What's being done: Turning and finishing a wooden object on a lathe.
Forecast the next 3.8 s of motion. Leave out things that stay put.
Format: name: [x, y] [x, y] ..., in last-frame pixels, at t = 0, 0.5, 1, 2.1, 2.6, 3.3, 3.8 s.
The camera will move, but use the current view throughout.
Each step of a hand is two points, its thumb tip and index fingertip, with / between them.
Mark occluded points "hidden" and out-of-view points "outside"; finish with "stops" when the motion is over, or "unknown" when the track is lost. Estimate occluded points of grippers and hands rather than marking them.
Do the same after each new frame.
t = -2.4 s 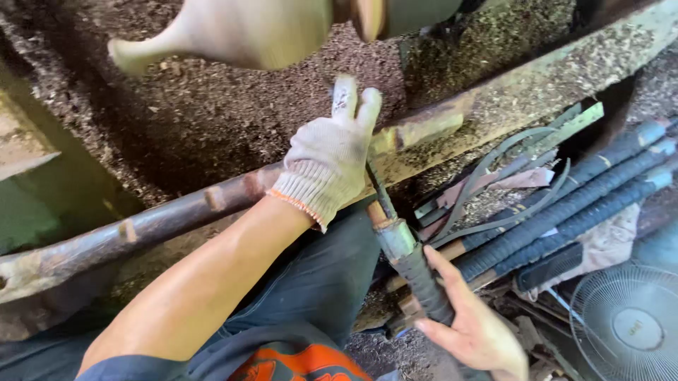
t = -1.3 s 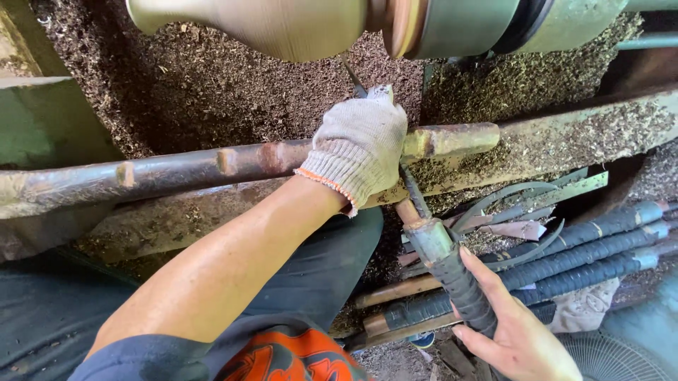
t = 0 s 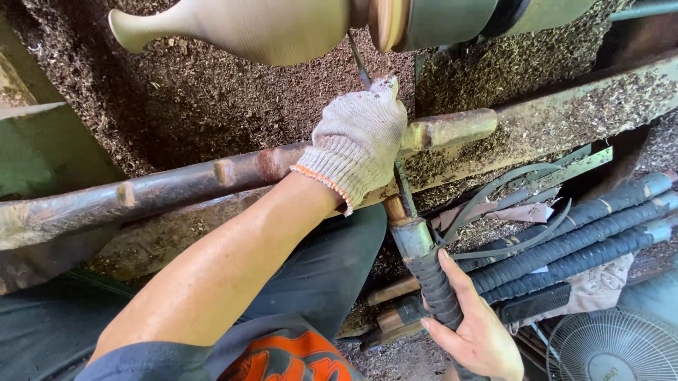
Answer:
long turning chisel with black wrapped handle: [413, 241] [413, 242] [438, 230] hidden [412, 262] [304, 312] [306, 293]
left hand: [378, 150]/[378, 108] [380, 147]/[378, 115] [379, 150]/[379, 130] [250, 48]/outside [174, 152]/[188, 111] [238, 203]/[296, 172] [297, 203]/[305, 182]
right hand: [426, 324]/[442, 254] [429, 326]/[442, 251] [470, 319]/[464, 237] unknown

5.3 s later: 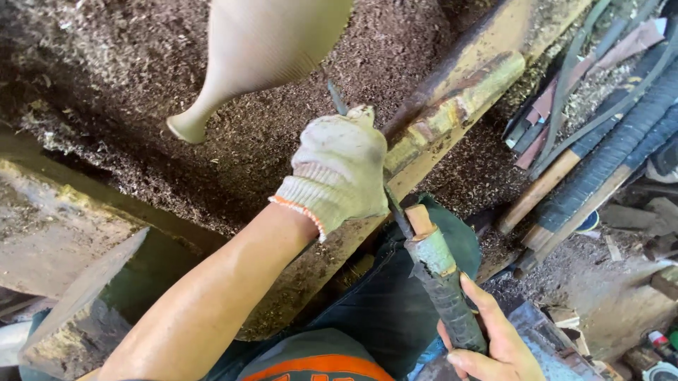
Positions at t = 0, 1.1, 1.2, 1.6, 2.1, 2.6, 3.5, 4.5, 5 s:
long turning chisel with black wrapped handle: [431, 254] [435, 250] [432, 251] [425, 252] [432, 253] [421, 246] [388, 299] [384, 279] [394, 274]
left hand: [370, 187]/[359, 158] [369, 193]/[355, 167] [368, 194]/[355, 166] [367, 196]/[356, 166] [368, 198]/[357, 168] [348, 199]/[333, 171] [350, 186]/[342, 162] [339, 226]/[329, 183] [344, 230]/[330, 191]
right hand: [456, 359]/[460, 276] [470, 362]/[467, 277] [462, 362]/[463, 274] [450, 359]/[454, 272] [463, 366]/[465, 275] [463, 352]/[459, 264] [421, 343]/[413, 314] outside/[405, 297] [413, 379]/[418, 290]

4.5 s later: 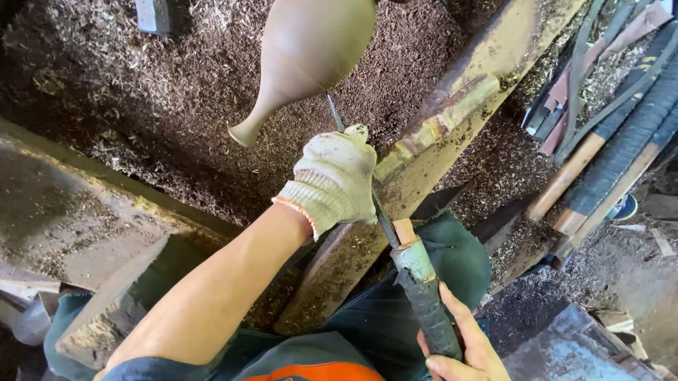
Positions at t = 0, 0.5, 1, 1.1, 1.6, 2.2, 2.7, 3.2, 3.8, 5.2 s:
long turning chisel with black wrapped handle: [413, 262] [423, 257] [420, 256] [417, 258] [411, 266] [422, 261] [421, 256] [406, 267] [391, 266] [401, 244]
left hand: [365, 212]/[353, 174] [369, 215]/[354, 181] [364, 212]/[352, 177] [364, 211]/[353, 173] [362, 215]/[352, 170] [360, 215]/[348, 182] [348, 210]/[340, 182] [348, 224]/[336, 186] [340, 210]/[332, 178] [322, 204]/[309, 183]
right hand: [431, 368]/[440, 284] [452, 362]/[453, 277] [450, 362]/[450, 276] [442, 362]/[447, 279] [424, 370]/[442, 285] [448, 365]/[456, 280] [459, 354]/[458, 269] [432, 378]/[441, 290] [413, 372]/[424, 285] [450, 330]/[452, 253]

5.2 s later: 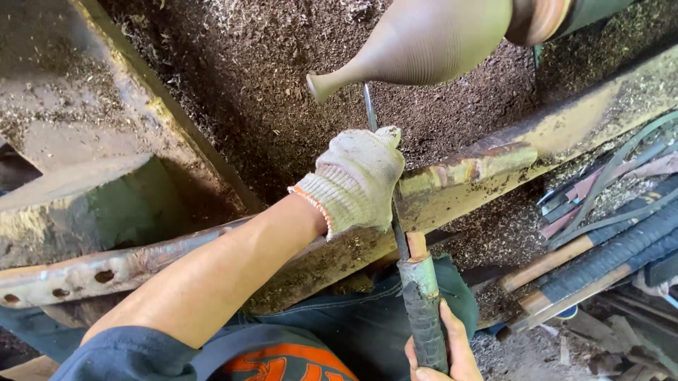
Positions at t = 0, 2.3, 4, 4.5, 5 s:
long turning chisel with black wrapped handle: [418, 277] hidden outside outside outside
left hand: [378, 211]/[373, 184] [351, 95]/[325, 73] [433, 109]/outside [316, 18]/outside outside

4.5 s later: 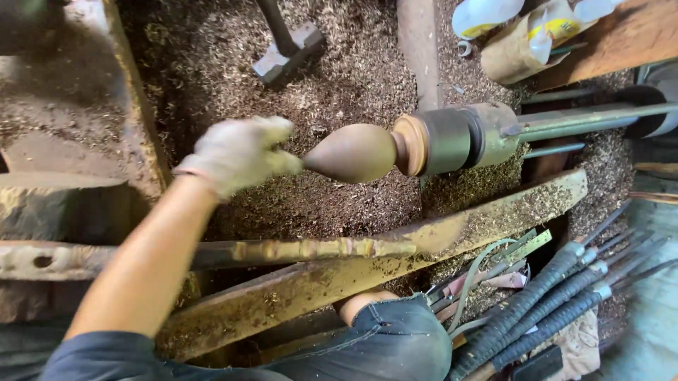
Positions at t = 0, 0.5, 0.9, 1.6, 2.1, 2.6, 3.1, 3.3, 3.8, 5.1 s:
turned wooden vase: [350, 155] [350, 155] [350, 155] [350, 155] [350, 155] [350, 155] [350, 155] [349, 159] [368, 158] [362, 158]
black cylindrical lathe chuck: [440, 142] [440, 142] [440, 142] [440, 142] [440, 142] [440, 142] [440, 142] [440, 142] [440, 142] [430, 154]
left hand: [296, 170]/[284, 131] [226, 107]/[215, 93] [234, 117]/[236, 117] [245, 124]/[235, 131] [257, 134]/[239, 141] [250, 129]/[234, 139] [252, 129]/[240, 120] [319, 180]/[309, 133] [383, 186]/[397, 131] [353, 195]/[338, 121]

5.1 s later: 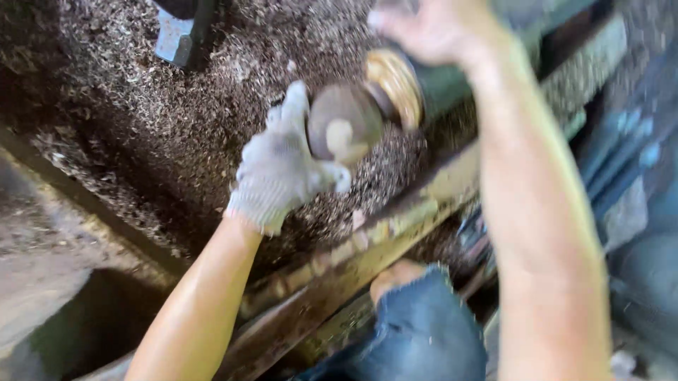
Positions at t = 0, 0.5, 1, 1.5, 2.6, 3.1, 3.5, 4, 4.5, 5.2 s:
turned wooden vase: [341, 125] [318, 119] [331, 124] [334, 128] [332, 122] [326, 125] [331, 121] [322, 113] [285, 97] [310, 113]
black cylindrical lathe chuck: [429, 83] [418, 84] [423, 64] [428, 69] [419, 66] stops
small white glue bottle with thin nozzle: hidden hidden hidden hidden hidden hidden outside outside outside [439, 154]
left hand: [346, 175]/[293, 85] [327, 172]/[280, 85] [325, 187]/[277, 111] [327, 191]/[276, 114] [322, 179]/[276, 104] [319, 179]/[273, 101] [321, 182]/[277, 101] [322, 178]/[277, 104] [313, 165]/[275, 104] [309, 176]/[268, 108]
right hand: [379, 13]/[392, 9] [370, 42]/[383, 52] [424, 69]/[429, 53] [405, 46]/[401, 26] unknown

